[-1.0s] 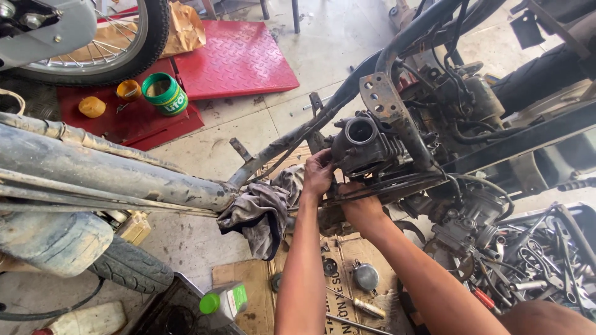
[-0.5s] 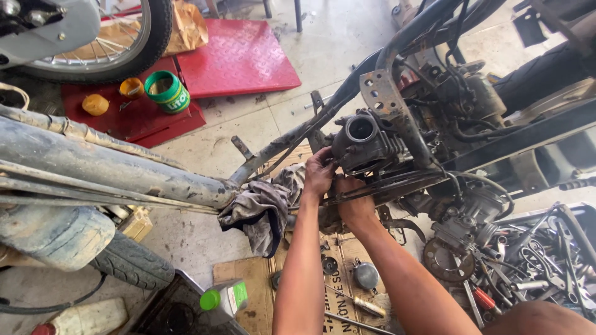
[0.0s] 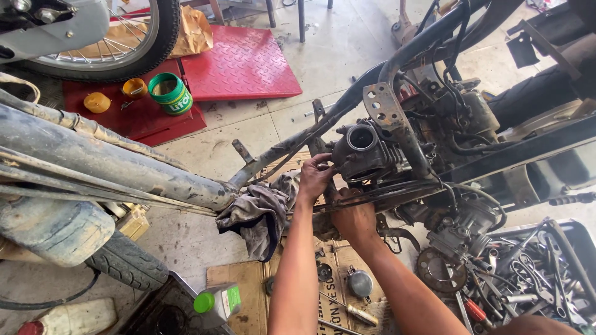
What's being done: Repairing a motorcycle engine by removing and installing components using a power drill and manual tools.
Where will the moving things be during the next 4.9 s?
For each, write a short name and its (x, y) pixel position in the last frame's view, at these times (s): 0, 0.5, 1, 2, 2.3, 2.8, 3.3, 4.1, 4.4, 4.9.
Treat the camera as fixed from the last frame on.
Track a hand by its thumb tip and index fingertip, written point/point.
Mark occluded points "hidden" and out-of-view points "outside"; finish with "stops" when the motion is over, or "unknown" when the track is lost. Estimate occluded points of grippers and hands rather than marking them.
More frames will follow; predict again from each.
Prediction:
right hand: (334, 199)/(335, 200) (333, 198)/(336, 200) (332, 200)/(337, 204) (338, 198)/(335, 187) (335, 202)/(332, 191) (334, 206)/(333, 191) (355, 205)/(341, 195) (350, 195)/(347, 201) stops

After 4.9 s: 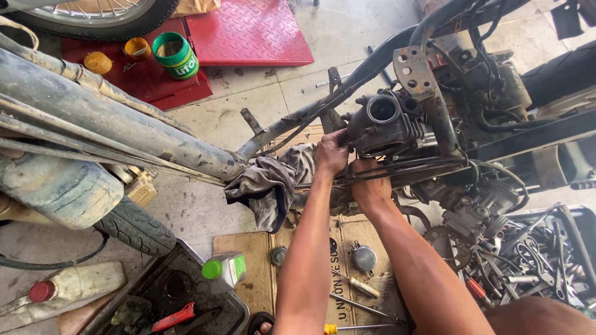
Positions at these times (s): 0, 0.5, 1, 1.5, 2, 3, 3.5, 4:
right hand: (360, 170)/(356, 178) (354, 173)/(354, 177) (338, 188)/(349, 187) (338, 184)/(350, 181) (338, 181)/(347, 181) (342, 181)/(349, 180) (345, 186)/(347, 177) (348, 182)/(358, 187)

